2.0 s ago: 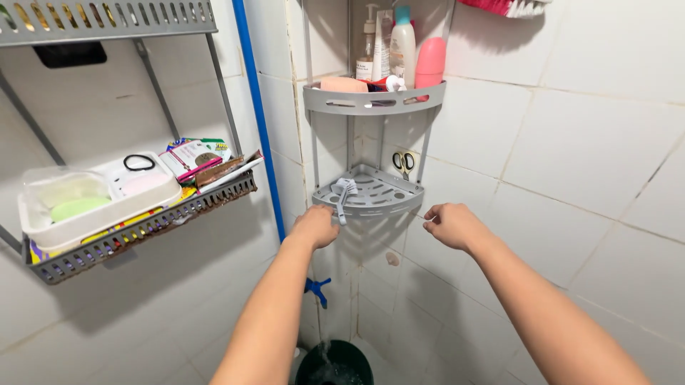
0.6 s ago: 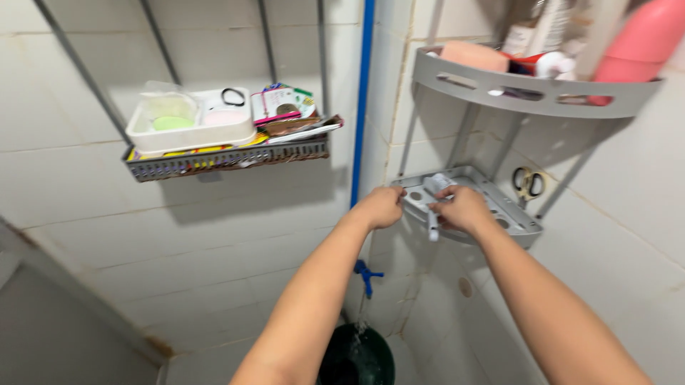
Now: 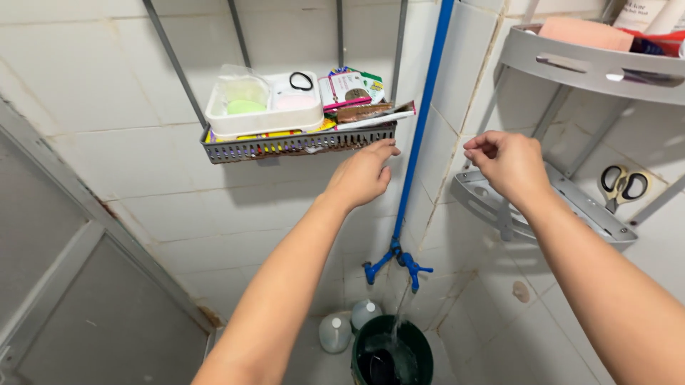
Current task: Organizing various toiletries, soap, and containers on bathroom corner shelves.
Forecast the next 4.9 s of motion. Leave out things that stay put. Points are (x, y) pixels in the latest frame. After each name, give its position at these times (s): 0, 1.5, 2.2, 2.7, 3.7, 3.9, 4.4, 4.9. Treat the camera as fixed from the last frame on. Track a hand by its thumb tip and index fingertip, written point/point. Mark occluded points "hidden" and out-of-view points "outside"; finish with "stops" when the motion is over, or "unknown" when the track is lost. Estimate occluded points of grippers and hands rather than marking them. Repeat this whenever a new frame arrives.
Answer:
peach oval scrub brush: (584, 34) (534, 65) (499, 63) hidden hidden hidden (253, 86) (231, 74)
red Closeup toothpaste tube: (655, 42) (569, 63) (643, 61) outside (537, 16) (443, 32) (303, 42) (281, 46)
left hand: (384, 173)/(396, 153) (525, 58)/(529, 50) (578, 94)/(554, 70) (564, 42)/(568, 39) (361, 44)/(360, 38) (278, 86)/(287, 81) (242, 102)/(261, 90) (269, 74)/(278, 59)
right hand: (470, 152)/(469, 148) (580, 79)/(594, 58) (643, 76)/(660, 44) outside (548, 23)/(578, 1) (468, 38)/(491, 16) (350, 56)/(363, 37) (324, 67)/(325, 44)

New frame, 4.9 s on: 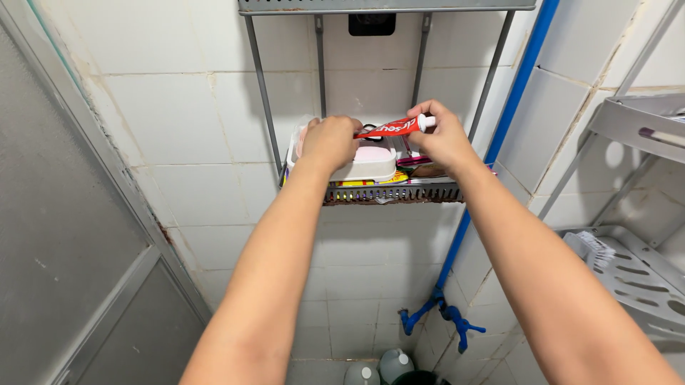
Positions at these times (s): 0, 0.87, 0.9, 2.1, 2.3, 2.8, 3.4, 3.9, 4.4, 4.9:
red Closeup toothpaste tube: (396, 128) (432, 137) stops
pink plastic bottle: hidden hidden hidden outside outside outside outside outside (549, 101) (500, 89)
white bottle with blue cap: outside outside outside outside outside outside outside (576, 96) (422, 100) (368, 118)
left hand: (351, 142)/(359, 127) (367, 144)/(372, 124) (369, 143)/(375, 120) outside outside outside outside (599, 91)/(572, 87) (413, 124)/(415, 94) (377, 121)/(374, 114)
right hand: (412, 136)/(412, 114) (448, 131)/(443, 123) (451, 131)/(446, 123) outside outside outside outside outside (519, 136)/(553, 68) (484, 122)/(504, 62)

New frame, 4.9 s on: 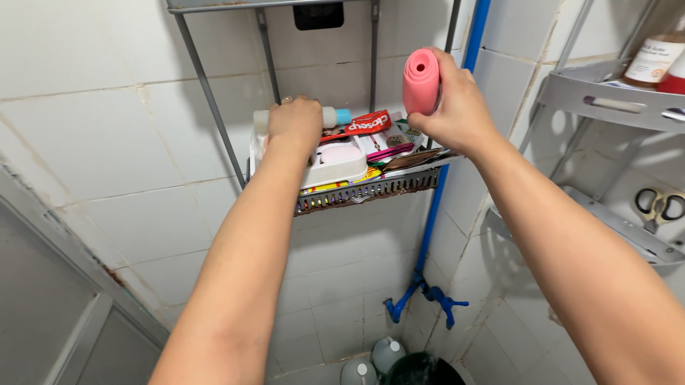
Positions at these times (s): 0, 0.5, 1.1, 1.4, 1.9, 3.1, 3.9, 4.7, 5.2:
pink plastic bottle: (421, 82) (362, 109) (361, 117) (352, 133) stops
white bottle with blue cap: (302, 119) (307, 131) (302, 130) (291, 133) (286, 142) stops
flat blue and white tube: hidden hidden hidden hidden hidden (640, 106) (544, 88) (496, 109) (468, 124)
curved white and purple brush: hidden hidden hidden hidden hidden hidden hidden (661, 112) outside
left hand: (314, 121)/(311, 114) (301, 131)/(312, 127) (298, 135)/(306, 124) (315, 137)/(317, 125) (438, 117)/(438, 112) (583, 109)/(590, 88) (498, 102)/(495, 102) (459, 123)/(457, 113) (432, 132)/(433, 121)
right hand: (413, 117)/(425, 51) (375, 136)/(365, 83) (383, 122)/(370, 101) (395, 117)/(392, 97) (526, 110)/(517, 106) (643, 101)/(650, 98) (600, 118)/(621, 115) (632, 101)/(617, 108) (664, 58)/(650, 53)

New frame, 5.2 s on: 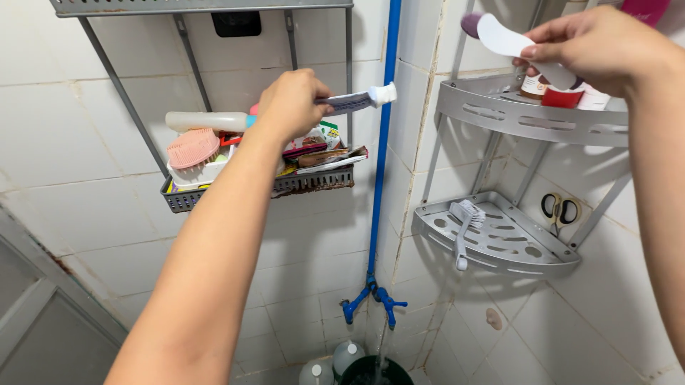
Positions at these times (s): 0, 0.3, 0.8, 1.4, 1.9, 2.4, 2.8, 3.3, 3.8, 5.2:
flat blue and white tube: (351, 102) (279, 102) (210, 121) (213, 117) (213, 122) (181, 132) stops
curved white and purple brush: (519, 49) (402, 65) (276, 99) (283, 126) (288, 135) (283, 156) stops
white tube with red cap: (564, 88) (564, 88) (564, 88) (564, 88) (564, 88) (564, 88) (564, 88) (564, 88) (501, 83) (377, 78)
pink and white tube: (632, 27) (632, 27) (632, 27) (632, 27) (632, 27) (632, 27) (632, 27) (632, 27) (529, 90) (493, 61)
left hand: (331, 110)/(333, 101) (263, 111)/(268, 103) (207, 125)/(221, 122) (228, 137)/(242, 124) (234, 140)/(248, 125) (274, 110)/(285, 98) (389, 120)/(400, 115) (483, 78)/(481, 72) (509, 76)/(486, 67) (364, 61)/(358, 46)
right hand: (527, 58)/(522, 54) (432, 77)/(424, 69) (323, 115)/(320, 104) (320, 145)/(316, 128) (324, 144)/(322, 132) (354, 97)/(360, 96) (476, 85)/(470, 88) (558, 95)/(560, 80) (545, 86)/(565, 59) (490, 74)/(494, 51)

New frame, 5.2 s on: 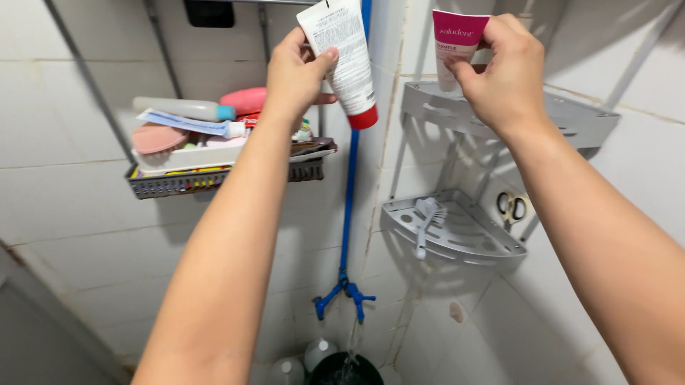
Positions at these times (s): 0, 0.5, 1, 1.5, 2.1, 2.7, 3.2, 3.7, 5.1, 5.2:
white tube with red cap: (342, 62) (233, 81) (201, 72) (181, 60) (200, 84) (212, 85) (143, 75) stops
pink and white tube: (456, 48) (311, 83) (288, 96) (287, 113) (295, 111) (296, 97) (274, 129) stops
clear pump bottle of amber soap: (458, 51) (458, 51) (458, 51) (458, 51) (458, 51) (458, 51) (458, 51) (458, 51) (470, 79) (471, 77)
left hand: (332, 45)/(328, 31) (237, 68)/(235, 52) (203, 59)/(208, 57) (163, 40)/(169, 47) (188, 69)/(150, 55) (197, 88)/(170, 61) (279, 101)/(265, 79) (386, 91)/(389, 90) (443, 58)/(447, 39) (444, 55)/(449, 36)
right hand: (455, 62)/(458, 38) (319, 90)/(326, 65) (294, 103)/(302, 86) (292, 99)/(293, 89) (221, 117)/(216, 93) (261, 113)/(267, 87) (326, 89)/(333, 91) (449, 87)/(460, 71) (460, 80)/(495, 49) (461, 81)/(490, 45)

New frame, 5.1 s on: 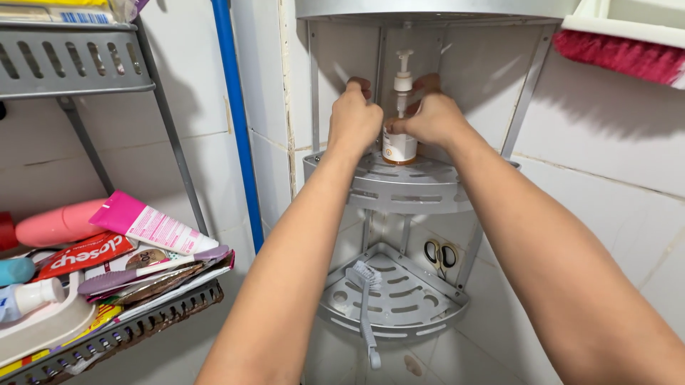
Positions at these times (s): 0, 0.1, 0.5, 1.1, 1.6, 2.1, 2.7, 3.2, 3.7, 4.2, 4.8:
pink and white tube: (153, 226) (153, 226) (153, 226) (153, 226) (201, 209) (123, 211) (100, 179) (127, 229) (122, 211) stops
clear pump bottle of amber soap: (400, 128) (404, 130) (429, 141) hidden outside outside outside outside outside outside outside
left hand: (365, 109)/(364, 85) (366, 106)/(366, 82) (340, 140)/(355, 94) (221, 293)/(191, 202) (64, 279)/(29, 228) outside outside outside outside outside outside
right hand: (390, 132)/(418, 92) (393, 135)/(416, 90) (395, 135)/(407, 62) (179, 223)/(182, 101) (214, 212)/(214, 202) (141, 220)/(143, 188) (62, 198)/(85, 178) (98, 252)/(119, 235) (49, 244)/(54, 202) outside outside

